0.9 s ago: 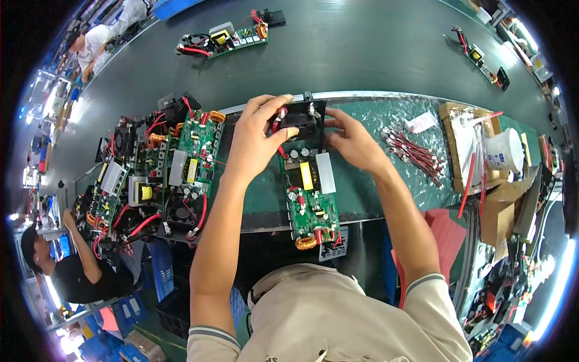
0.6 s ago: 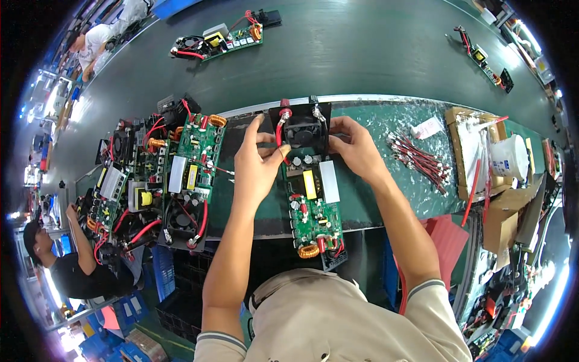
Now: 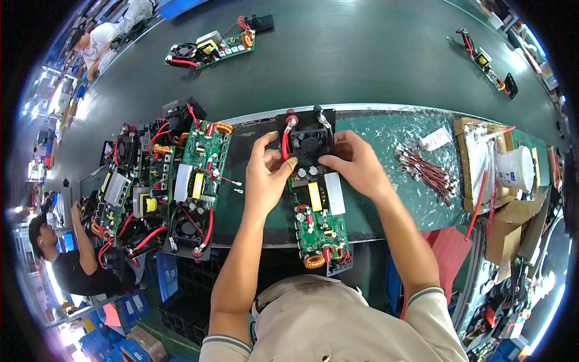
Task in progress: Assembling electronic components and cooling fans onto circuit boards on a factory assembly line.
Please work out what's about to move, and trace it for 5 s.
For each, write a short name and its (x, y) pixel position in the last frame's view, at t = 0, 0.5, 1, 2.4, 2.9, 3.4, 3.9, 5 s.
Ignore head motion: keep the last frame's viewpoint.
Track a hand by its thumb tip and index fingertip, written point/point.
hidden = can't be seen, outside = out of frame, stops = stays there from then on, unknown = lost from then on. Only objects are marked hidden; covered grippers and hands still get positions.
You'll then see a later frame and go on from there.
black fan panel with red and black terminals: (308, 138) (308, 132) (305, 131) (301, 158) (307, 159) (309, 157) (306, 166) (308, 147)
left hand: (294, 160)/(277, 136) (297, 152)/(288, 142) (285, 165)/(273, 125) (295, 188)/(297, 155) (295, 184)/(299, 153) (296, 183)/(301, 151) (298, 200)/(301, 168) (286, 158)/(294, 142)
right hand: (324, 157)/(329, 146) (322, 148)/(330, 144) (319, 144)/(329, 141) (330, 154)/(330, 157) (335, 156)/(336, 160) (338, 162)/(337, 162) stops

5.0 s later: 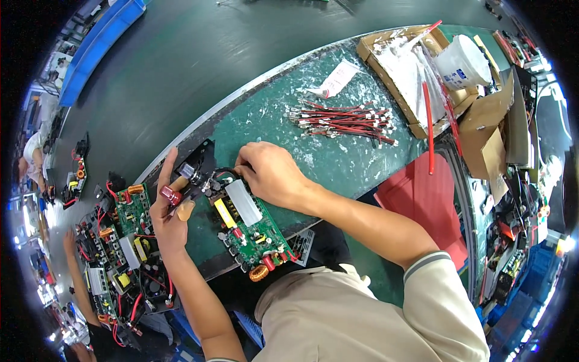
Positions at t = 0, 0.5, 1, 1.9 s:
black fan panel with red and black terminals: (193, 172) (195, 172) (193, 168) (182, 163)
white glue tube: (337, 80) (337, 80) (337, 80) (323, 80)
left hand: (183, 193)/(186, 171) (185, 194)/(186, 170) (183, 186)/(179, 159) (170, 199)/(128, 184)
right hand: (241, 168)/(243, 165) (241, 168)/(241, 166) (239, 168)/(241, 164) (336, 63)/(352, 53)

